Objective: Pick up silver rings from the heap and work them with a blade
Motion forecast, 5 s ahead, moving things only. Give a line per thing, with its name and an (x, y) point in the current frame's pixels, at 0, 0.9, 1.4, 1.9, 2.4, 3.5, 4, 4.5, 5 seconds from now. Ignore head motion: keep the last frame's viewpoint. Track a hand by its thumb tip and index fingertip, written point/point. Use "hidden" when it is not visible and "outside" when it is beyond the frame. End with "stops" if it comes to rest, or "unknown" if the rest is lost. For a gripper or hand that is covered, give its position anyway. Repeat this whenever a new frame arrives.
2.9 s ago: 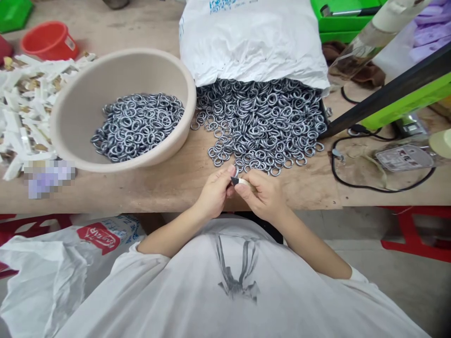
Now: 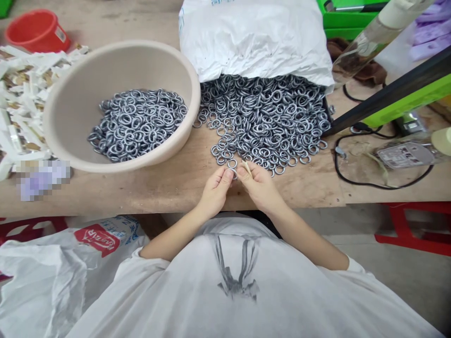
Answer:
small blade with cream handle: (247, 169) (247, 174) (237, 186) (233, 164) (244, 168) (242, 177) (235, 153) (240, 175) (236, 181)
silver ring: (233, 174) (235, 186) (231, 179) (207, 175) hidden hidden hidden hidden hidden
silver ring: hidden hidden hidden hidden (229, 177) (229, 182) (205, 185) hidden hidden
right hand: (237, 167)/(238, 175) (235, 178)/(235, 175) (235, 186)/(242, 195) (231, 167)/(233, 164) (231, 173)/(232, 178) (230, 178)/(232, 175) (228, 156)/(229, 158) (229, 180)/(230, 173) (231, 182)/(233, 185)

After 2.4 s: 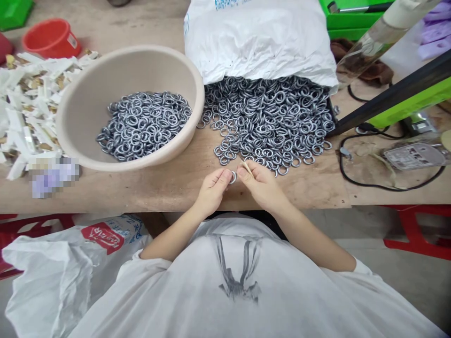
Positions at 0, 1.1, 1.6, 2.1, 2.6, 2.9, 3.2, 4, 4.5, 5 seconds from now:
small blade with cream handle: (247, 168) (245, 177) (238, 153) (243, 175) (239, 181) (237, 185) (238, 181) (239, 171) (251, 170) (250, 168)
silver ring: (232, 177) (232, 181) (209, 185) hidden hidden hidden hidden hidden hidden hidden
silver ring: hidden hidden hidden (234, 173) (230, 174) (231, 176) (231, 190) hidden hidden hidden
silver ring: hidden hidden hidden hidden hidden hidden hidden (226, 181) (235, 171) (237, 183)
left hand: (234, 171)/(230, 184) (232, 176)/(227, 193) (213, 171)/(216, 173) (234, 172)/(234, 180) (235, 174)/(229, 186) (235, 176)/(228, 184) (233, 182)/(225, 195) (225, 167)/(229, 183) (228, 166)/(232, 174) (237, 176)/(234, 189)
right hand: (234, 172)/(235, 178) (233, 178)/(235, 174) (231, 156)/(232, 158) (232, 179)/(233, 173) (234, 181)/(236, 184) (230, 189)/(241, 194) (239, 160)/(245, 173) (228, 175)/(229, 182) (241, 168)/(236, 175) (240, 171)/(237, 174)

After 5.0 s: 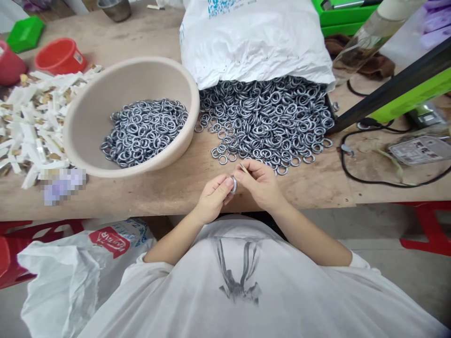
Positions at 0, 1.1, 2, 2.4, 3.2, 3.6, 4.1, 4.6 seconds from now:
small blade with cream handle: (245, 170) hidden (238, 168) (243, 168) (245, 175) (240, 183) (241, 188) (241, 189)
silver ring: (233, 185) (245, 212) hidden hidden hidden hidden hidden hidden
silver ring: hidden (246, 163) (228, 174) (234, 180) (235, 190) (228, 183) stops
left hand: (233, 178)/(232, 191) (243, 200)/(234, 211) (228, 180)/(226, 182) (236, 176)/(231, 186) (236, 181)/(234, 194) (227, 176)/(225, 190) stops
right hand: (235, 173)/(234, 176) (242, 165)/(248, 177) (230, 169)/(238, 178) (233, 175)/(237, 178) (232, 180)/(235, 181) (233, 187)/(235, 191) (231, 192)/(242, 199) (232, 194)/(244, 202)

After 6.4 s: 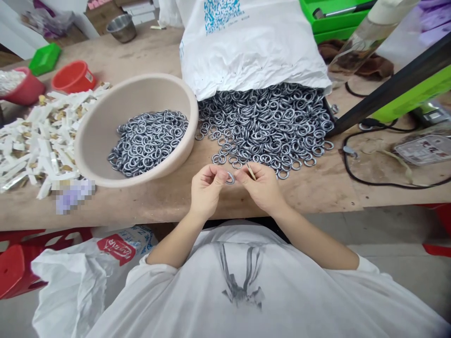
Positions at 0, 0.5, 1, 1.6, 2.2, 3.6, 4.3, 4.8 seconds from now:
small blade with cream handle: (251, 173) (245, 180) (241, 189) (241, 191) (241, 193) (240, 178) (248, 181) (242, 165)
silver ring: (230, 177) (231, 180) (226, 182) (233, 183) (231, 187) (226, 181) (227, 181) (217, 175)
left hand: (228, 171)/(227, 179) (230, 176)/(233, 189) (227, 176)/(228, 192) (230, 180)/(230, 197) (230, 182)/(228, 200) (229, 176)/(229, 187) (228, 175)/(228, 189) (219, 170)/(223, 168)
right hand: (230, 173)/(242, 184) (225, 189)/(235, 181) (236, 192)/(239, 197) (234, 195)/(242, 202) (235, 196)/(246, 205) (227, 178)/(222, 177) (229, 181)/(231, 184) (229, 163)/(233, 170)

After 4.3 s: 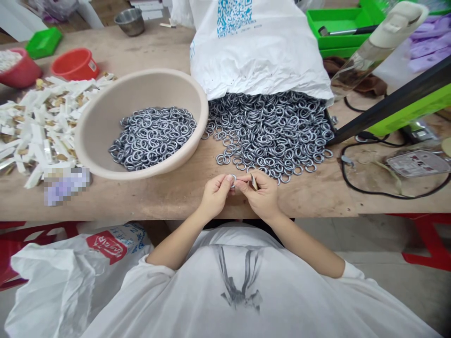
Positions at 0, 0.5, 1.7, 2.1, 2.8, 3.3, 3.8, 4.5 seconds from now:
small blade with cream handle: (254, 182) (248, 165) (239, 163) (248, 170) (247, 180) (247, 176) (247, 172) (262, 148)
silver ring: (233, 180) (223, 174) hidden hidden hidden hidden hidden hidden
silver ring: hidden (237, 162) (231, 176) (237, 182) (241, 177) (243, 187) (231, 184) (222, 190)
left hand: (234, 175)/(232, 189) (226, 169)/(228, 168) (229, 177)/(228, 171) (237, 184)/(233, 186) (242, 185)/(238, 188) (244, 196)/(241, 198) (233, 177)/(233, 178) (234, 178)/(231, 183)
right hand: (235, 181)/(236, 184) (236, 164)/(239, 171) (226, 168)/(228, 167) (240, 169)/(244, 183) (244, 180)/(246, 189) (249, 166)/(250, 178) (240, 169)/(242, 170) (258, 151)/(261, 143)

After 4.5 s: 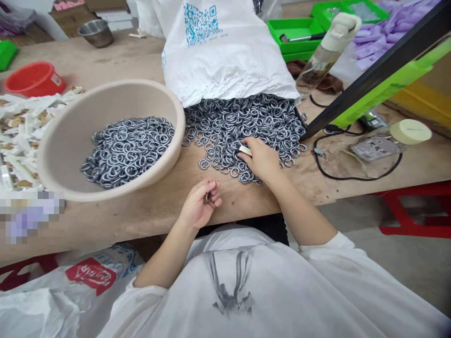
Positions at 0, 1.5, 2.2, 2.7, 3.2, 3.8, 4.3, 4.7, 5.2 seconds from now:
small blade with cream handle: (244, 149) (256, 168) (259, 167) (259, 161) (253, 157) (231, 151) (233, 154) (227, 162) (226, 159)
silver ring: hidden hidden hidden hidden (237, 154) (222, 158) (224, 163) (217, 158) (220, 161)
right hand: (241, 153)/(243, 145) (249, 166)/(247, 164) (252, 165)/(251, 167) (254, 160)/(251, 162) (238, 158)/(240, 158) (219, 159)/(219, 157) (221, 153)/(225, 158) (223, 165)/(232, 170) (225, 157)/(239, 167)

